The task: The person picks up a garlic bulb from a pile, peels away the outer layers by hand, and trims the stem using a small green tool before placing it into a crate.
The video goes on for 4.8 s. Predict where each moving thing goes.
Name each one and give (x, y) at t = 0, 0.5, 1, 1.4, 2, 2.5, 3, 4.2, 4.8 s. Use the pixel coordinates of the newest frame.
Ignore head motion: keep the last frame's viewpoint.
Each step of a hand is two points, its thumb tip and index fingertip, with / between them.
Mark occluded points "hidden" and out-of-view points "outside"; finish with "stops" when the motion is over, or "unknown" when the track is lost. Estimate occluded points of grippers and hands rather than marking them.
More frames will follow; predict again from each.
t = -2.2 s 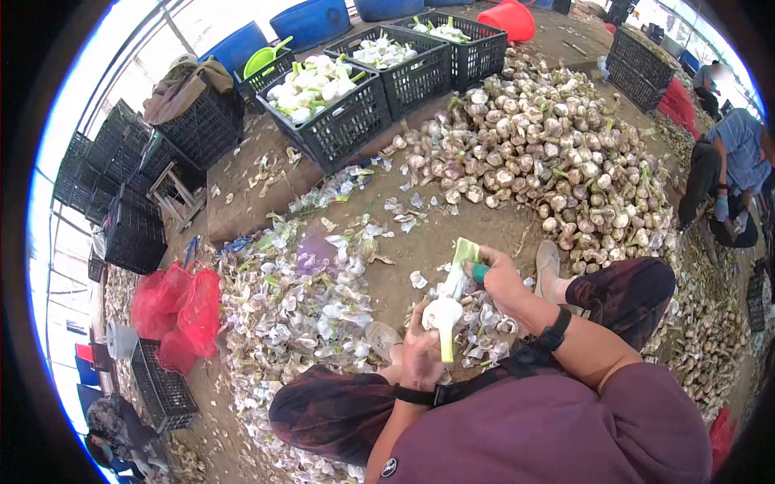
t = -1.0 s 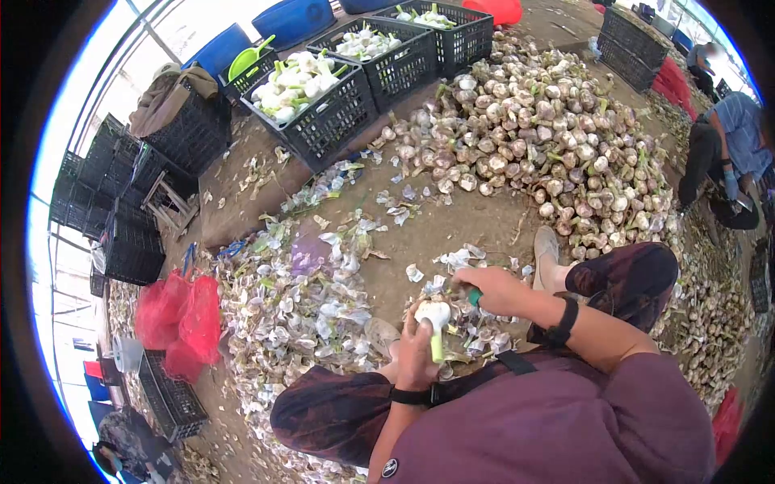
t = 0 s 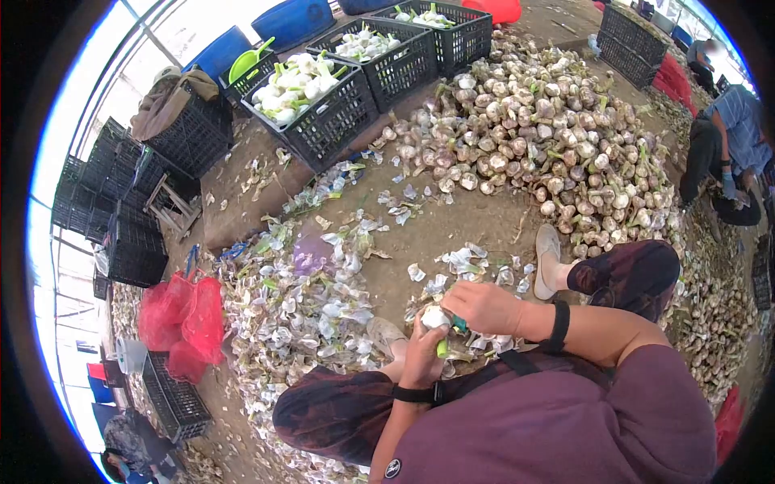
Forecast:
garlic bulb with green stem: (434, 318) (434, 316) (434, 316) (432, 316) (435, 313) (447, 300) hidden hidden hidden
garlic bulb with green stem: hidden hidden hidden hidden hidden hidden hidden (471, 219) (430, 298)
small green trimming tool: (458, 323) (470, 300) (456, 317) (449, 319) (458, 299) (470, 314) (423, 89) (483, 211) (454, 291)
left hand: (445, 328)/(434, 303) (447, 327)/(419, 296) (445, 325)/(416, 298) (447, 329)/(417, 299) (446, 322)/(415, 292) (455, 319)/(423, 285) (455, 307)/(436, 287) (452, 292)/(440, 279) (443, 309)/(419, 282)
right hand: (458, 314)/(450, 304) (466, 300)/(457, 290) (452, 306)/(448, 296) (452, 307)/(445, 299) (446, 296)/(445, 290) (455, 317)/(440, 282) (415, 108)/(405, 105) (477, 208)/(478, 207) (438, 287)/(444, 287)

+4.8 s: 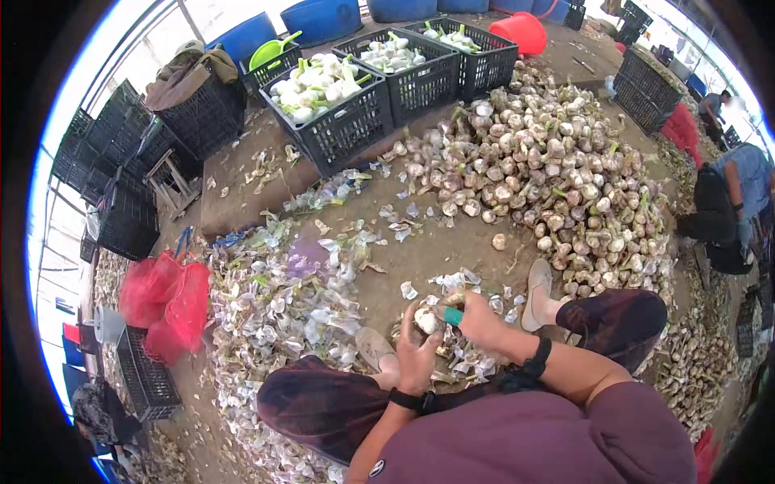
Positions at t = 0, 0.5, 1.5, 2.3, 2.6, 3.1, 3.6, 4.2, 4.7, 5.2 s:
garlic bulb with green stem: (427, 319) (437, 327) (426, 325) (435, 331) (444, 340) (426, 334) (443, 335) (446, 317) hidden hidden
small green trimming tool: (452, 316) (467, 325) (459, 332) (455, 331) (455, 335) (455, 340) (458, 332) (461, 325) (497, 92) hidden
left hand: (439, 332)/(418, 303) (415, 320)/(437, 311) (419, 327)/(428, 311) (434, 338)/(431, 317) (432, 344)/(440, 326) (414, 327)/(429, 318) (446, 347)/(439, 322) (444, 343)/(421, 311) (446, 328)/(433, 310) (451, 322)/(443, 309)
right hand: (437, 310)/(442, 310) (451, 322)/(446, 311) (458, 325)/(445, 310) (460, 318)/(457, 310) (478, 308)/(471, 294) (454, 334)/(450, 323) (480, 317)/(474, 312) (448, 326)/(442, 310) (491, 99)/(482, 100) (503, 239)/(501, 235)

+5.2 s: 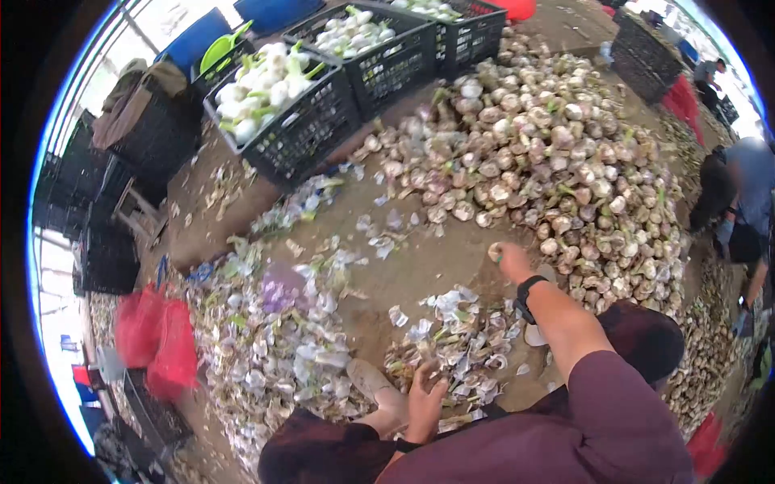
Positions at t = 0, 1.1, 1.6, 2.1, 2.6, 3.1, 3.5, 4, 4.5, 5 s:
garlic bulb with green stem: (495, 252) (428, 405) (424, 408) (416, 410) (422, 405) (424, 410) (422, 403) (421, 406) (425, 399) (435, 418)
small green trimming tool: hidden (459, 408) (459, 416) (479, 393) (446, 401) (459, 417) (457, 406) (452, 410) (452, 414) (484, 366)
left hand: (446, 380)/(435, 361) (431, 416)/(419, 388) (415, 408)/(433, 388) (416, 423)/(412, 390) (435, 419)/(406, 393) (417, 419)/(417, 391) (432, 418)/(406, 394) (423, 417)/(410, 396) (428, 409)/(430, 389) (433, 436)/(426, 400)
right hand: (503, 254)/(500, 249) (442, 408)/(450, 392) (443, 412)/(448, 405) (471, 389)/(468, 370) (426, 402)/(437, 393) (442, 415)/(444, 403) (441, 407)/(442, 396) (453, 403)/(455, 393) (440, 412)/(446, 396) (472, 356)/(468, 354)

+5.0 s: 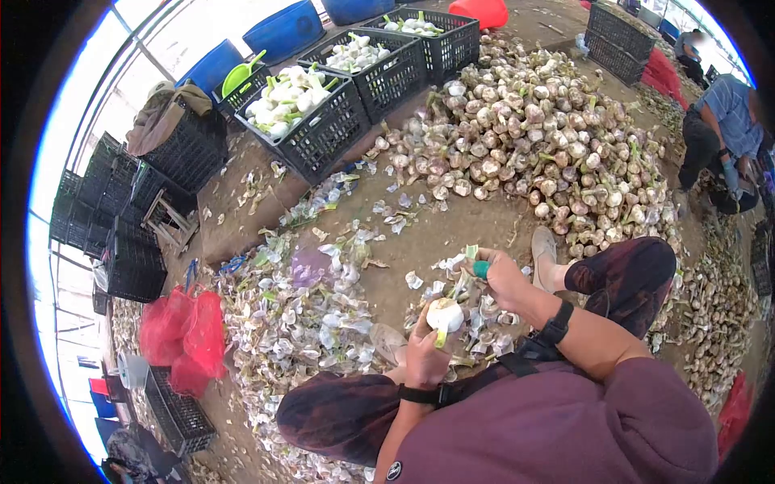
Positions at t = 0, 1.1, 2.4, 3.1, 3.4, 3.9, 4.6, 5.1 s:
garlic bulb with green stem: (444, 316) (437, 316) (448, 315) (434, 316) (432, 321) (453, 332) (448, 300) (438, 4)
small green trimming tool: (481, 269) (480, 293) (487, 267) (463, 313) (459, 321) (464, 291) (461, 311) (469, 40)
left hand: (443, 328)/(435, 300) (430, 326)/(438, 308) (437, 325)/(436, 302) (425, 318)/(426, 300) (422, 320)/(428, 305) (456, 342)/(447, 312) (456, 317)/(423, 293) (453, 310)/(436, 294)
right hand: (469, 259)/(466, 259) (476, 286)/(466, 273) (478, 263)/(468, 259) (456, 308)/(450, 298) (456, 313)/(450, 309) (470, 284)/(465, 279) (446, 311)/(441, 297) (460, 38)/(450, 49)

